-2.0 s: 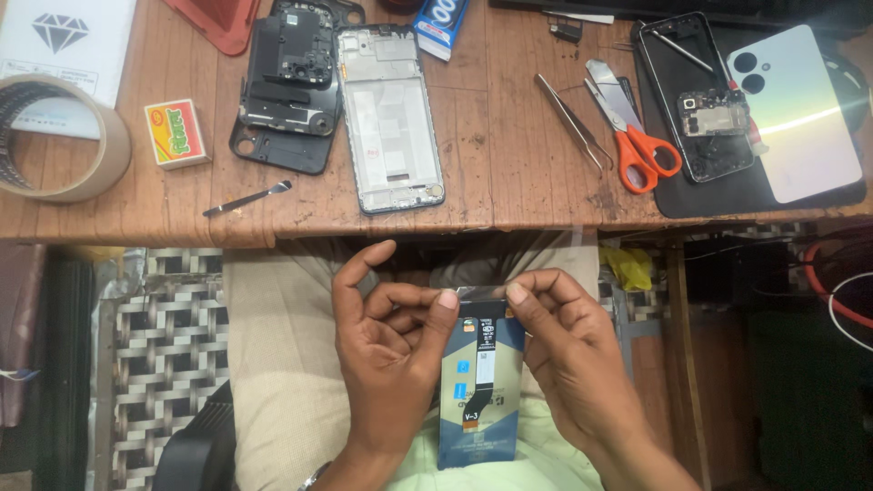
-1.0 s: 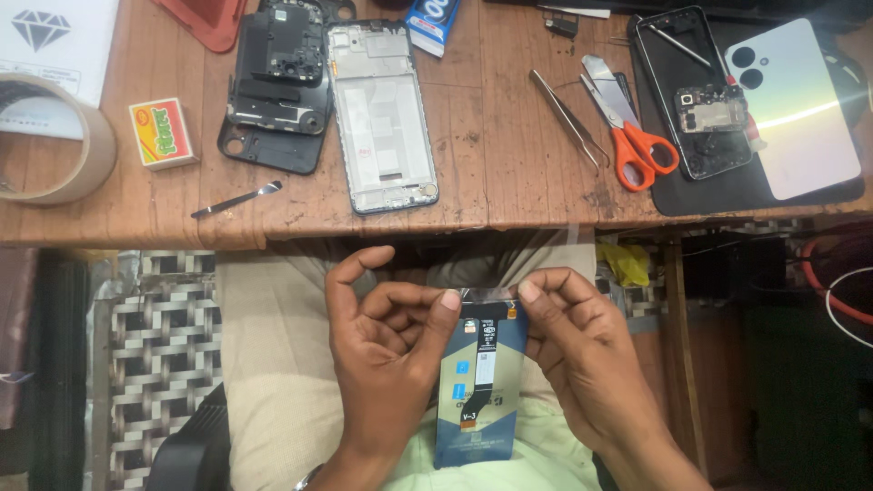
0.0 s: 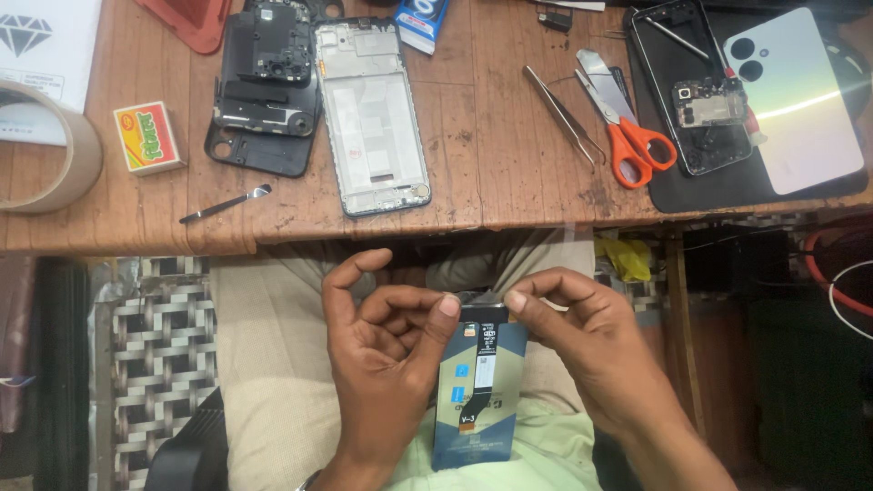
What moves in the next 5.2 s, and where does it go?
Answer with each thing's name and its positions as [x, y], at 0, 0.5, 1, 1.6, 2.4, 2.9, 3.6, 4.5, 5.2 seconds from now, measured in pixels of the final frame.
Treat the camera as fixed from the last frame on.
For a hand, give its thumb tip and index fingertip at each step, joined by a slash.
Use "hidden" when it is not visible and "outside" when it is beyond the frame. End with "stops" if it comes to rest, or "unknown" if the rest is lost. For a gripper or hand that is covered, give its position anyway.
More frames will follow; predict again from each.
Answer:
left hand: [448, 304]/[385, 252] [450, 304]/[398, 254] [450, 299]/[450, 291] [446, 304]/[452, 300] [441, 302]/[449, 298] [448, 309]/[455, 302] stops

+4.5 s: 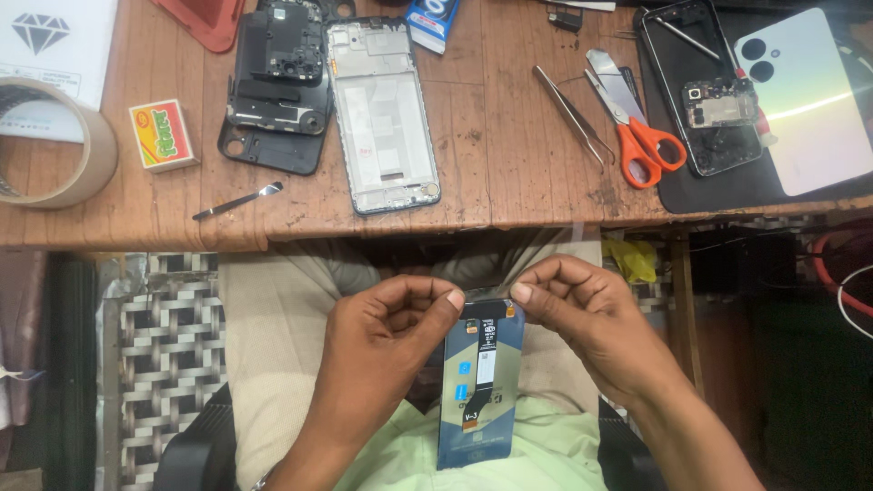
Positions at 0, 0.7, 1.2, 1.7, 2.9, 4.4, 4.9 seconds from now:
left hand: [456, 302]/[460, 298] [458, 294]/[465, 296] [449, 301]/[456, 308] [446, 306]/[451, 307] [453, 299]/[457, 298] [478, 300]/[481, 302] [476, 307]/[477, 311]
right hand: [521, 292]/[516, 296] [523, 293]/[524, 298] [513, 298]/[514, 300] [510, 298]/[507, 298] [515, 288]/[510, 290] [512, 300]/[504, 292] [507, 305]/[501, 297]

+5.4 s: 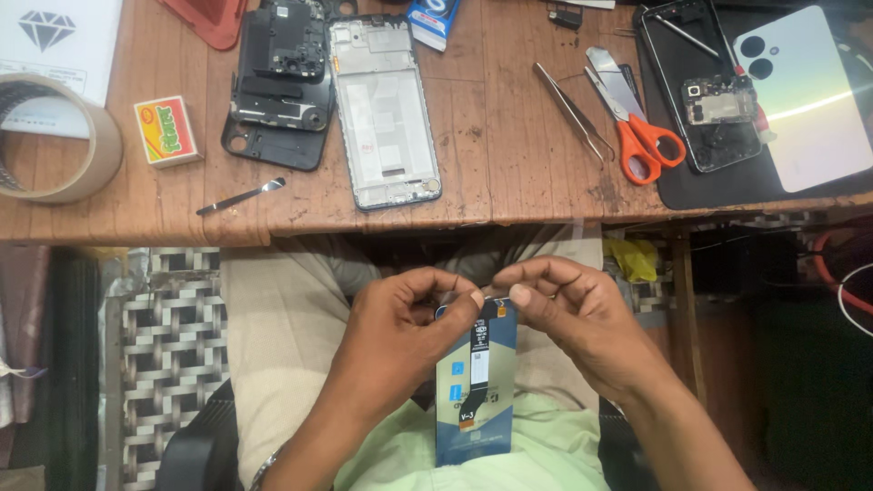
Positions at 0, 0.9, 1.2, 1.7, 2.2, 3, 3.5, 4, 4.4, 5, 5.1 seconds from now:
strip of clear tape: [490, 293] hidden hidden hidden hidden [472, 304] [469, 307] [468, 298] stops
left hand: [478, 303]/[479, 300] [479, 317]/[480, 313] [479, 306]/[483, 302] [477, 305]/[476, 297] [475, 312]/[471, 272] [474, 319]/[476, 289] [454, 326]/[455, 300] [437, 310]/[445, 299] [435, 302]/[443, 292] [437, 301]/[440, 298] [435, 304]/[438, 300]
right hand: [517, 297]/[503, 285] [508, 314]/[502, 308] [510, 305]/[503, 295] [507, 304]/[500, 288] [511, 316]/[501, 302] [509, 315]/[502, 303] [509, 315]/[501, 301] [506, 310]/[498, 298] [507, 307]/[500, 290] stops

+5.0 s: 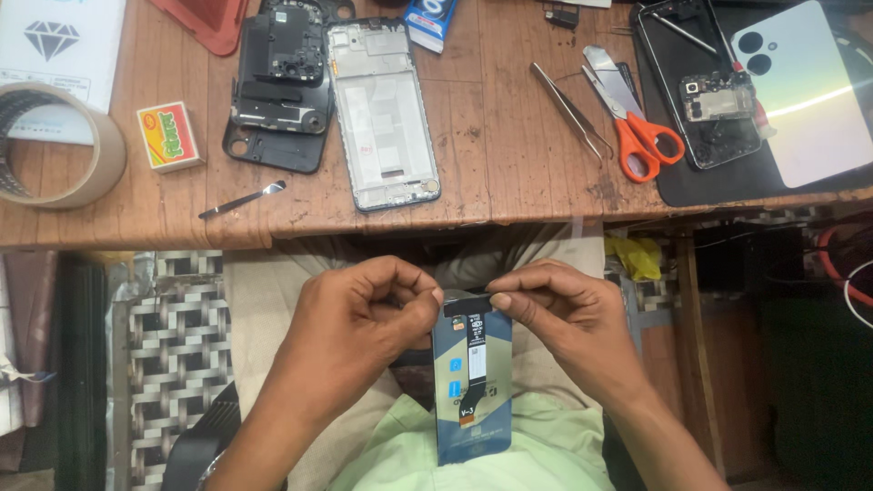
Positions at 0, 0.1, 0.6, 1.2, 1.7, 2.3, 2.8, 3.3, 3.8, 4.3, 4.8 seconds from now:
blue phone display panel with flex cable: [473, 381] [473, 380] [469, 380] [468, 381] [469, 381] [471, 380] [470, 380] [470, 380] [469, 380] [470, 382] [476, 363]
left hand: [435, 302]/[438, 299] [433, 305]/[436, 301] [426, 300]/[432, 300] [422, 318]/[426, 309] [427, 331]/[426, 319] [457, 289]/[456, 306] [458, 306]/[456, 307] [459, 318]/[456, 309] [453, 322]/[454, 301] [453, 321]/[454, 306] [449, 309]/[458, 289]
right hand: [501, 303]/[495, 287] [502, 304]/[495, 288] [496, 303]/[489, 287] [494, 309]/[487, 294] [506, 312]/[490, 298] [509, 314]/[491, 301] [504, 321]/[492, 298] [495, 315]/[491, 261] [503, 305]/[499, 266] [481, 309]/[486, 270] [508, 310]/[504, 247]

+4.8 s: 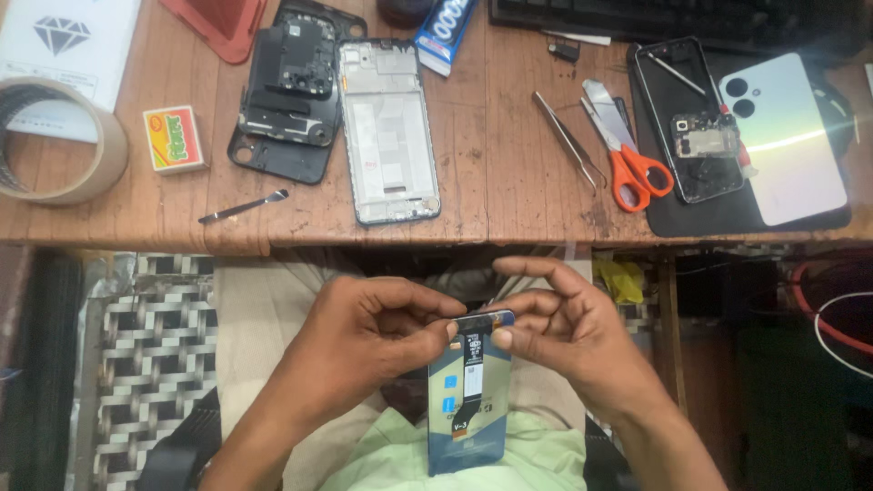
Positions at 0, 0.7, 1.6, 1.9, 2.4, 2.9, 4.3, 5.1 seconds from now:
blue phone display panel with flex cable: [469, 390] [507, 280] [538, 201] [536, 156] [508, 162] [452, 160] [526, 187] [538, 182]
left hand: [445, 336]/[455, 314] [500, 212]/[501, 206] [535, 113]/[525, 104] [531, 63]/[522, 53] [502, 68]/[492, 52] [430, 67]/[429, 45] [516, 113]/[503, 44] [538, 102]/[532, 94]
right hand: [503, 338]/[501, 273] [532, 223]/[536, 199] [565, 114]/[557, 110] [555, 63]/[556, 55] [523, 65]/[520, 55] [452, 58]/[453, 54] [541, 135]/[543, 109] [552, 141]/[567, 106]

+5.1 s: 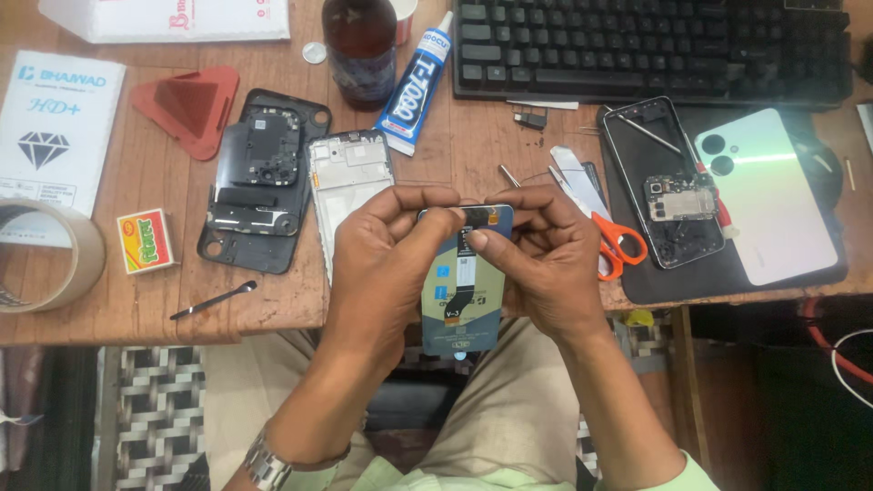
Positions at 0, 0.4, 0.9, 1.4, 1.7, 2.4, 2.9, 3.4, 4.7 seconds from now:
left hand: [450, 214]/[453, 197] [427, 212]/[453, 202] [409, 206]/[450, 198] [436, 211]/[456, 189] [423, 216]/[450, 186] [423, 215]/[449, 190] [431, 206]/[455, 191] [418, 211]/[443, 177] [429, 219]/[452, 203]
right hand: [481, 236]/[495, 200] [482, 235]/[497, 199] [481, 232]/[496, 199] [482, 228]/[496, 194] [483, 223]/[494, 186] [482, 224]/[493, 183] [481, 221]/[492, 182] [481, 220]/[488, 177] [485, 206]/[489, 177]

